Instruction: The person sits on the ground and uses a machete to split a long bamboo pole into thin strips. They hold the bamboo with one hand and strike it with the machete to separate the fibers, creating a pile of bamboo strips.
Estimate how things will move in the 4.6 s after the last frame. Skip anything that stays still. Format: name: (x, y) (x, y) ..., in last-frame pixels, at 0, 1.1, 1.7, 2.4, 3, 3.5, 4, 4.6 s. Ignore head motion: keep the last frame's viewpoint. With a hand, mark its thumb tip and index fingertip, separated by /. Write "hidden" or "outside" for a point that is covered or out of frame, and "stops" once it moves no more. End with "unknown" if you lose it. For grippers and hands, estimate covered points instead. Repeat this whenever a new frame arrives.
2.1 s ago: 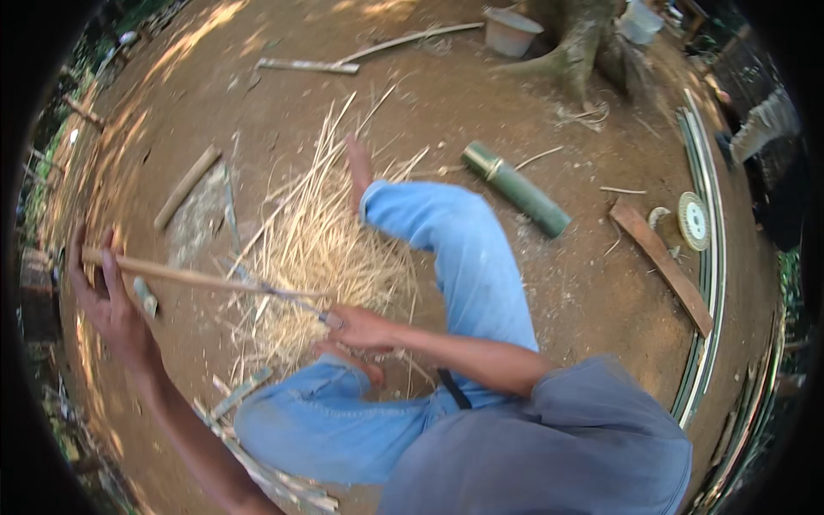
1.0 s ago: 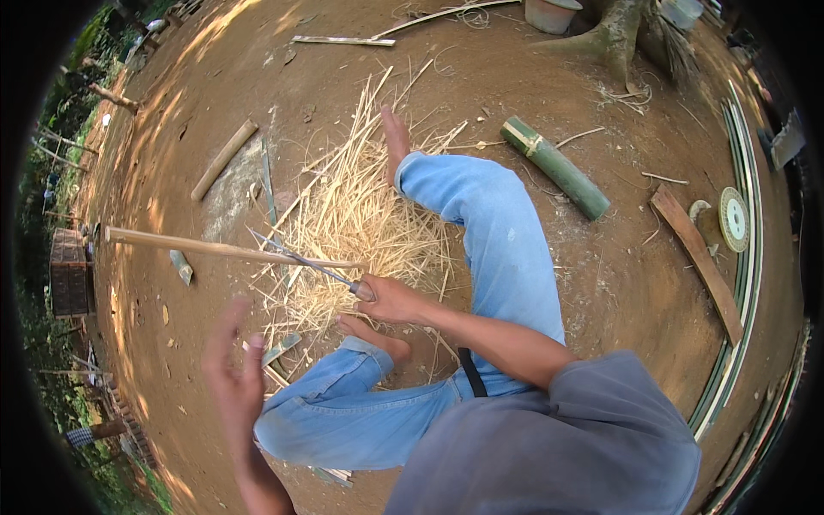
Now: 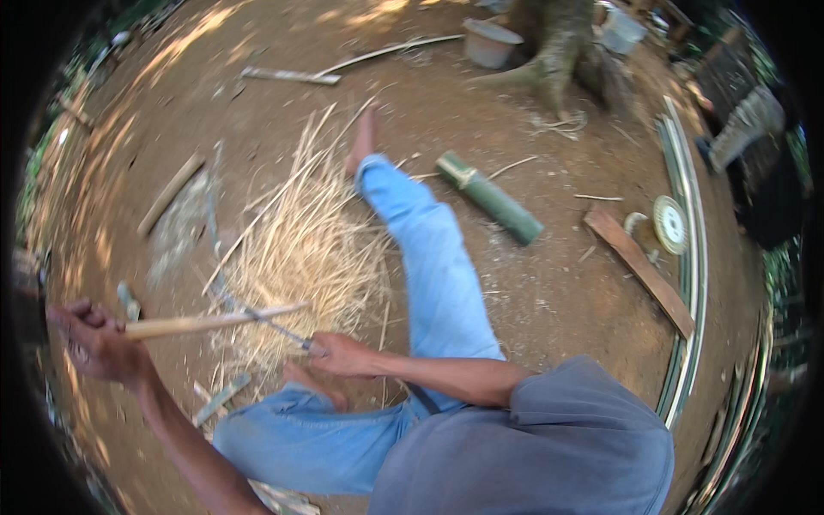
long split bamboo slat: (200, 323) (204, 386) (202, 378) (185, 371) (213, 407) (225, 413) stops
machete: (270, 324) (259, 347) (283, 325) (301, 333) (276, 366) (286, 347) (321, 318) (291, 349)
right hand: (315, 365)/(321, 355) (318, 370)/(319, 362) (324, 351)/(323, 345) (345, 348)/(349, 345) (329, 371)/(328, 362) (332, 359)/(333, 354) (355, 338)/(358, 336) (334, 365)/(336, 360)

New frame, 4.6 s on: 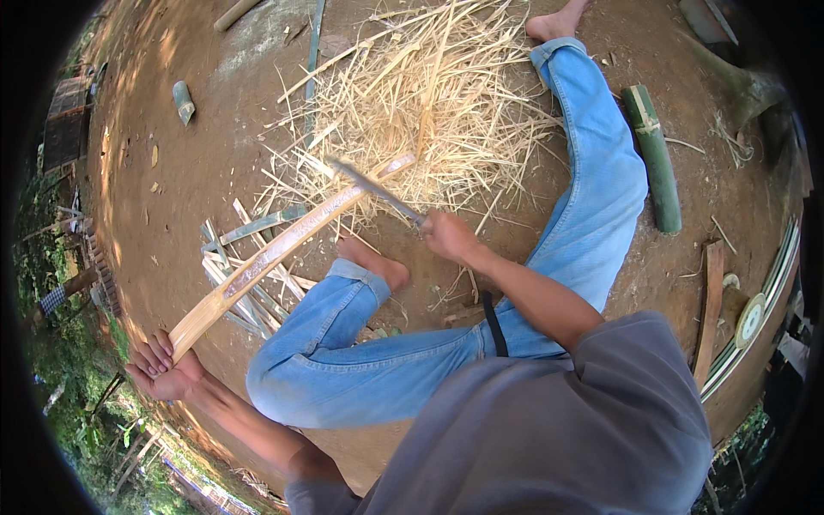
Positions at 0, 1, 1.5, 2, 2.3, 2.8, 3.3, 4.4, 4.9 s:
long split bamboo slat: (273, 255) (276, 257) (275, 259) (275, 257) (274, 254) (273, 256) (240, 255) (241, 230) (238, 224)
machete: (382, 194) (376, 200) (385, 196) (377, 202) (388, 195) (399, 197) (369, 197) (419, 180) (434, 193)
left hand: (123, 370)/(151, 381) (136, 369)/(155, 375) (131, 371)/(151, 379) (129, 372)/(149, 375) (125, 371)/(146, 373) (126, 375)/(146, 371) (121, 372)/(133, 361) (108, 327)/(115, 317) unknown
right hand: (424, 235)/(428, 229) (430, 235)/(432, 224) (436, 226)/(439, 219) (435, 226)/(439, 219) (440, 219)/(445, 216) (450, 222)/(453, 216) (420, 237)/(420, 228) (445, 208)/(451, 216) (438, 230)/(444, 235)

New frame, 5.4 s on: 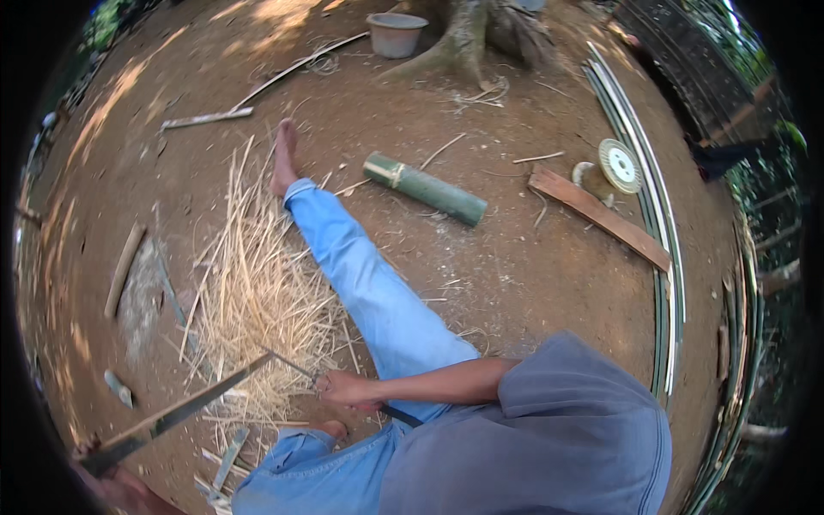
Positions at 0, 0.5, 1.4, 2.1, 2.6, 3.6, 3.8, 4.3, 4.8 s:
long split bamboo slat: (180, 412) (192, 441) (209, 444) (215, 444) (216, 447) (227, 454) (225, 449) (229, 457) (204, 451)
machete: (297, 368) (239, 415) (287, 358) (304, 344) (294, 358) (279, 393) (310, 352) (303, 363) (236, 457)
right hand: (329, 393)/(337, 392) (298, 415)/(299, 405) (322, 373)/(326, 368) (332, 358)/(337, 353) (327, 375)/(329, 368) (329, 392)/(326, 385) (337, 372)/(339, 367) (343, 363)/(350, 359) (297, 443)/(296, 432)

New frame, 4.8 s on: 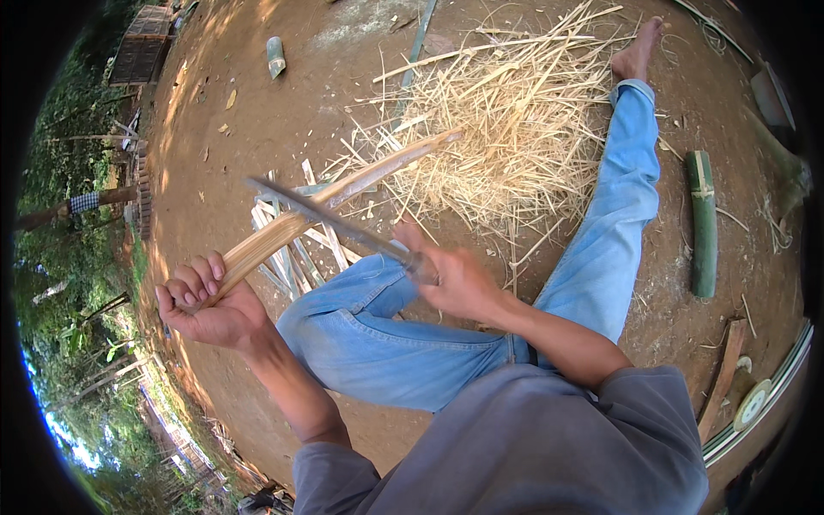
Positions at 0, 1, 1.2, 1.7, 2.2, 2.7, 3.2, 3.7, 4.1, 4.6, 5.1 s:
long split bamboo slat: (322, 203) (331, 190) (331, 188) (291, 188) (304, 212) (313, 218) (324, 207) (315, 209) (324, 203) (327, 186) (306, 153)
machete: (341, 225) (447, 157) (473, 156) (469, 159) (329, 206) (403, 171) (477, 154) (364, 202) (445, 164) (484, 160) (482, 159)
left hand: (158, 286)/(189, 305) (157, 273)/(183, 297) (155, 267)/(179, 290) (140, 259)/(154, 241) (158, 301)/(156, 246) (165, 327)/(154, 267) (161, 316)/(170, 270) (161, 308)/(181, 294) (164, 312)/(182, 298) (158, 282)/(174, 244) (140, 206)/(154, 182)
right hand: (424, 272)/(431, 260) (474, 204)/(478, 201) (486, 194)/(488, 196) (485, 202)/(492, 206) (410, 264)/(406, 244) (450, 231)/(457, 231) (495, 194)/(499, 195) (420, 258)/(423, 240) (465, 221)/(469, 213) (499, 196)/(506, 199) (484, 201)/(494, 213)

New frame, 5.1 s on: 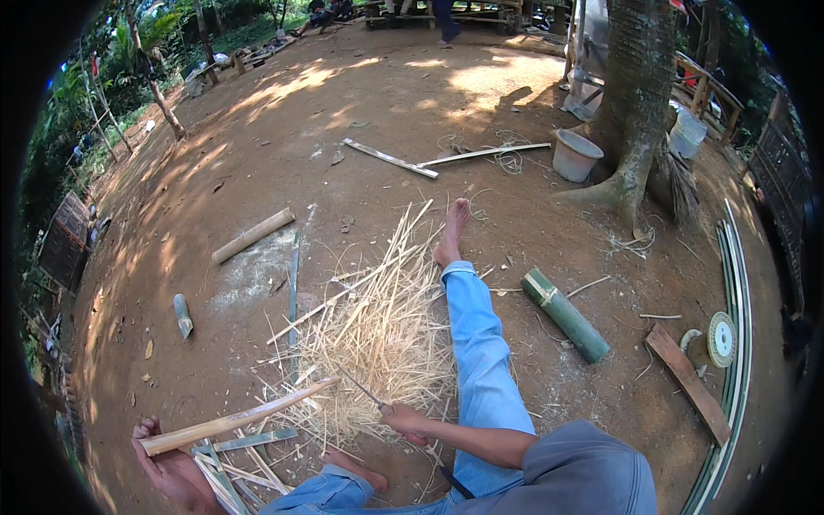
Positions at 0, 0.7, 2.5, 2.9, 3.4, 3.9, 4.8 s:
long split bamboo slat: (242, 418) (350, 422) (303, 486) (301, 483) (301, 486) (302, 486) (306, 481)
machete: (364, 390) (323, 417) (313, 471) (314, 498) (311, 486) (324, 450) (319, 496)
left hand: (134, 441)/(143, 427) (217, 432)/(246, 379) outside outside outside outside outside
right hand: (381, 419)/(393, 424) (367, 464)/(375, 455) (392, 483)/(383, 476) (389, 483)/(383, 479) (386, 477)/(374, 471) (385, 473)/(380, 469) (388, 472)/(384, 470)

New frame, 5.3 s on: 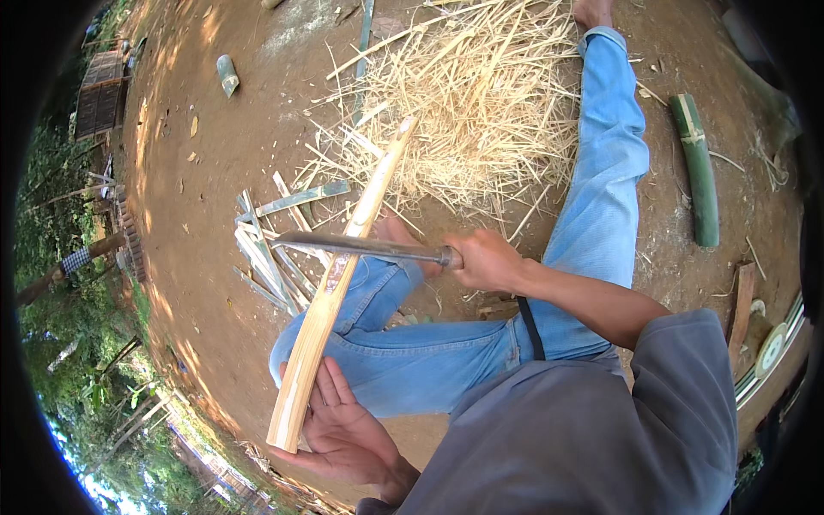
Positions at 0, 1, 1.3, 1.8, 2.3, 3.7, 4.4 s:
long split bamboo slat: (335, 277) (326, 262) (321, 261) (314, 251) (316, 259) (310, 262) (308, 283)
machete: (368, 247) (367, 247) (406, 184) (342, 275) (439, 157) (425, 158) (328, 324)
left hand: (266, 444)/(284, 366) (242, 434)/(255, 368) (240, 430)/(252, 365) (219, 418)/(236, 355) (225, 424)/(238, 357) (227, 428)/(225, 377) (244, 435)/(245, 386)
right hand: (460, 247)/(456, 241) (448, 236)/(447, 229) (467, 193)/(473, 191) (441, 263)/(430, 248) (481, 205)/(482, 199) (469, 197)/(476, 191) (436, 298)/(419, 285)

